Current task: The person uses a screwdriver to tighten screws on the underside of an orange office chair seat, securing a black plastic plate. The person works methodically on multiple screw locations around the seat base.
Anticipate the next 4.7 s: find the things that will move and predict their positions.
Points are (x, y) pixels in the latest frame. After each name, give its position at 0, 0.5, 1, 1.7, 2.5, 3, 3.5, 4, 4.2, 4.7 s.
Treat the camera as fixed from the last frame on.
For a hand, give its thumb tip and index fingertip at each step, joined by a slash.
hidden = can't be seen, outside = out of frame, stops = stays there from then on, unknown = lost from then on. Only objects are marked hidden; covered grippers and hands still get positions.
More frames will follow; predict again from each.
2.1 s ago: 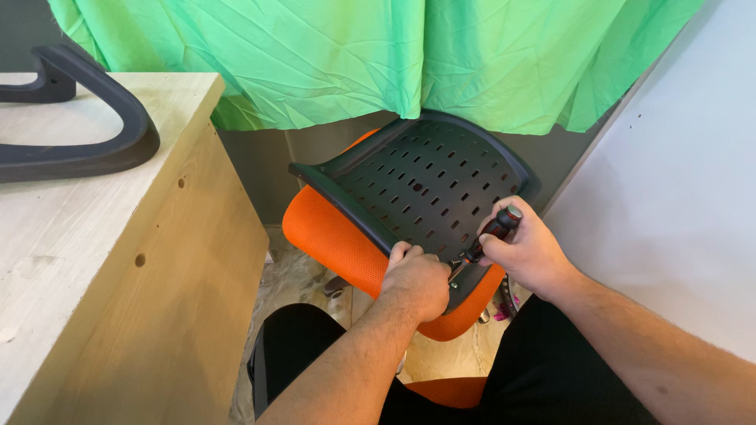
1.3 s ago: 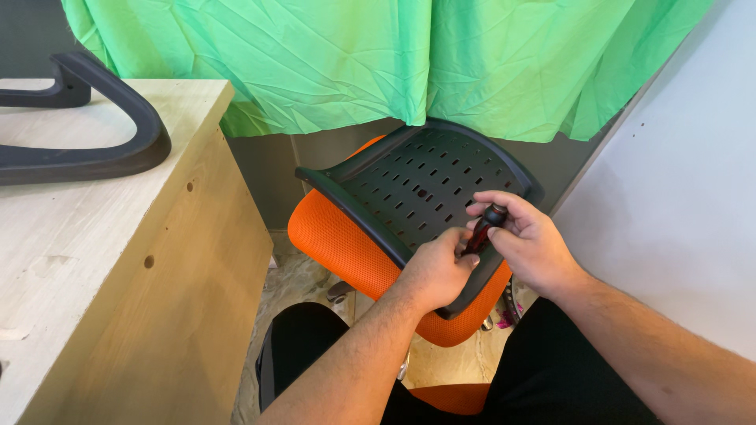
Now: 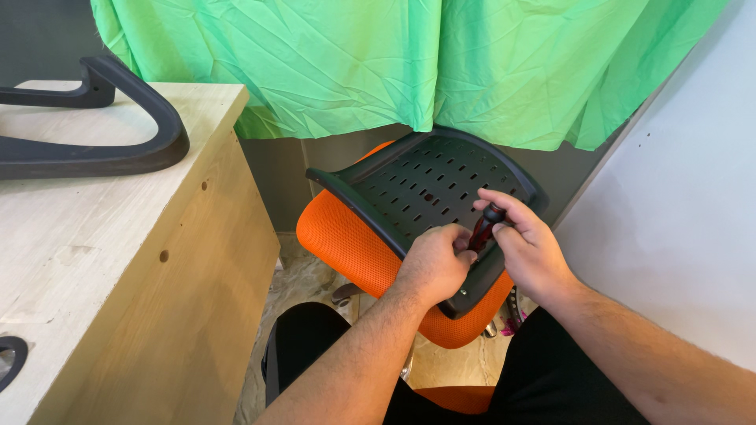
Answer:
right hand: (496, 226)/(478, 196) (494, 215)/(482, 196) (494, 213)/(481, 196) (499, 211)/(487, 191) (491, 213)/(477, 200) (496, 209)/(481, 199) (496, 211)/(482, 191) (491, 209)/(479, 190) (491, 209)/(475, 197) (499, 210)/(484, 199)

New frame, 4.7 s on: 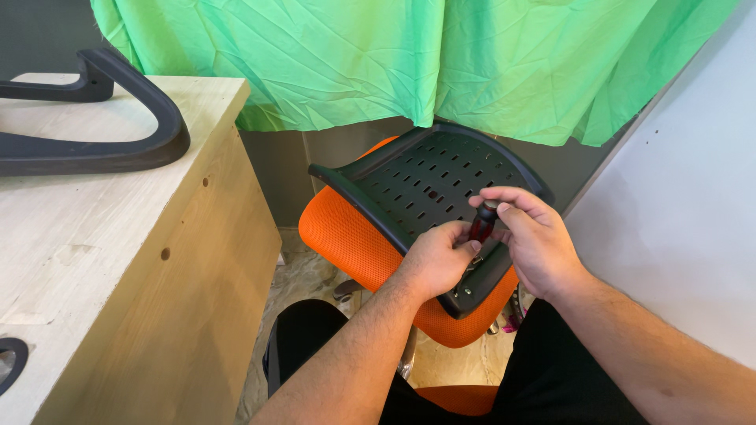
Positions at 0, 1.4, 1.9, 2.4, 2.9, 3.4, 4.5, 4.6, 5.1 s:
red and black screwdriver: (480, 230) (466, 239) (458, 241) (467, 237) (465, 229) (467, 234) (462, 230) stops
left hand: (481, 244)/(480, 232) (443, 289)/(438, 282) (438, 296)/(433, 281) (467, 259)/(467, 237) (471, 249)/(456, 231) (469, 255)/(454, 234) (475, 251)/(459, 234) (478, 253)/(458, 239) (469, 252)/(458, 232)
right hand: (503, 207)/(487, 196) (481, 221)/(469, 198) (473, 226)/(460, 201) (476, 213)/(467, 199) (482, 209)/(467, 190) (474, 210)/(462, 198) (481, 208)/(469, 203) (475, 208)/(475, 193) (476, 213)/(467, 192)

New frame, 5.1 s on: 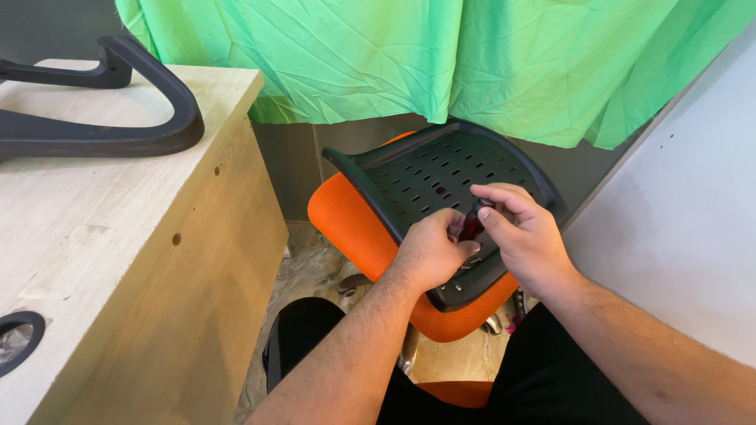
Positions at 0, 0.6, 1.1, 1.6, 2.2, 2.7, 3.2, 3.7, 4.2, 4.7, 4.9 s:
red and black screwdriver: (469, 229) (465, 228) (469, 237) (466, 237) (476, 240) (486, 235) stops
left hand: (475, 251)/(464, 231) (476, 249)/(461, 231) (443, 293)/(440, 278) (446, 287)/(437, 276) (443, 289)/(438, 267) (439, 285)/(401, 263) (435, 281)/(406, 271) (433, 280)/(410, 268) (437, 278)/(409, 253) (435, 291)/(438, 285) (438, 289)/(437, 280)
right hand: (484, 212)/(475, 191) (478, 211)/(471, 196) (487, 218)/(473, 192) (479, 223)/(470, 198) (481, 230)/(487, 199) (484, 239)/(503, 196) (492, 236)/(512, 196) (494, 237)/(515, 204) (494, 237)/(512, 204) (490, 240)/(505, 204) (491, 243)/(508, 207)

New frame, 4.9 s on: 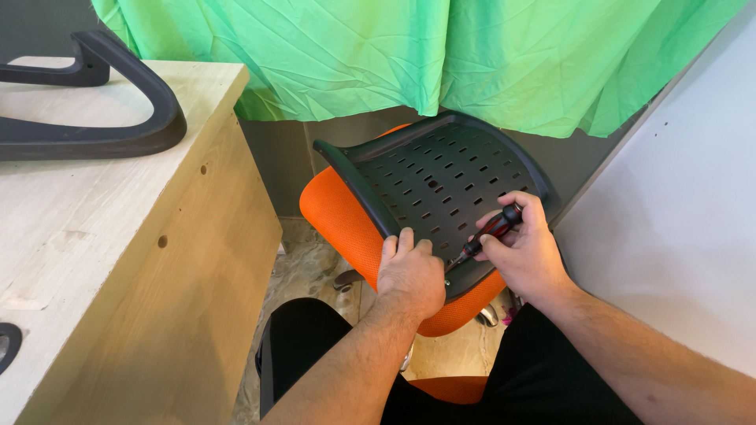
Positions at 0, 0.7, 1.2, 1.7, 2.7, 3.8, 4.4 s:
red and black screwdriver: (484, 235) (481, 236) (481, 236) (484, 236) (475, 232) (451, 226) (455, 225)
left hand: (432, 285)/(431, 277) (432, 283)/(430, 278) (434, 286)/(431, 279) (434, 286)/(431, 279) (430, 286)/(425, 277) (456, 252)/(448, 232) (454, 247)/(450, 230)
right hand: (484, 238)/(501, 201) (478, 241)/(494, 205) (478, 242)/(494, 207) (482, 240)/(500, 205) (472, 239)/(486, 204) (462, 222)/(459, 183) (461, 222)/(454, 191)

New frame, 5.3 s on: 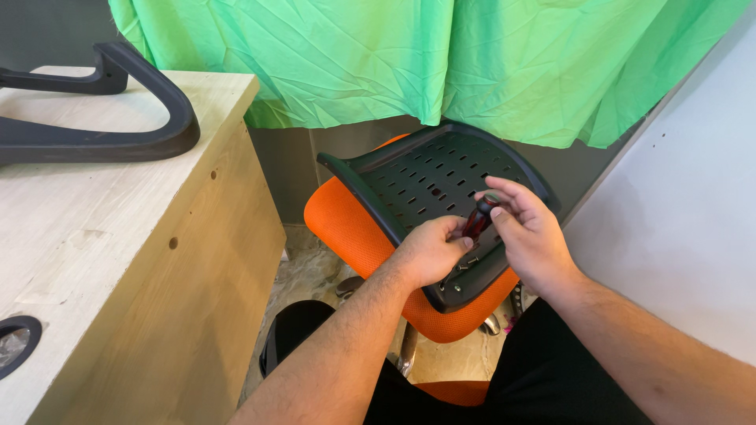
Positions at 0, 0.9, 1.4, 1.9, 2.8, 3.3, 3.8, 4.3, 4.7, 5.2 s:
right hand: (495, 211)/(485, 184) (491, 214)/(475, 193) (490, 210)/(475, 190) (486, 209)/(477, 187) (489, 208)/(476, 191) (490, 207)/(475, 190) (480, 217)/(477, 185) (479, 220)/(473, 195) (478, 216)/(471, 194) (483, 215)/(474, 189)

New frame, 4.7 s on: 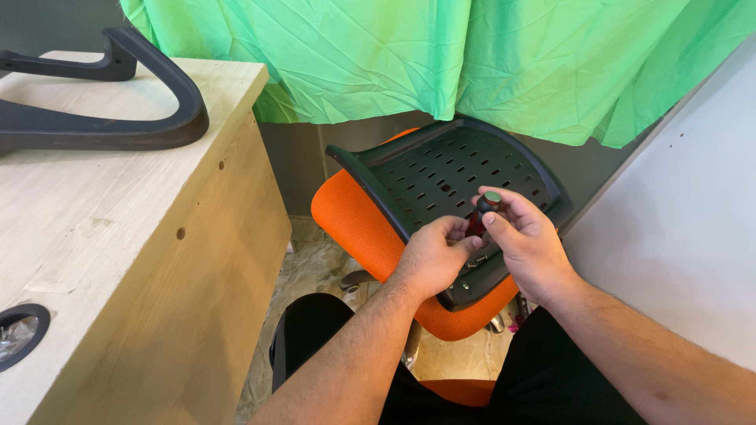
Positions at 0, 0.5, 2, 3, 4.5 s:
left hand: (478, 243)/(471, 232) (479, 242)/(474, 228) (486, 253)/(473, 238) (482, 250)/(472, 237) (485, 256)/(472, 243)

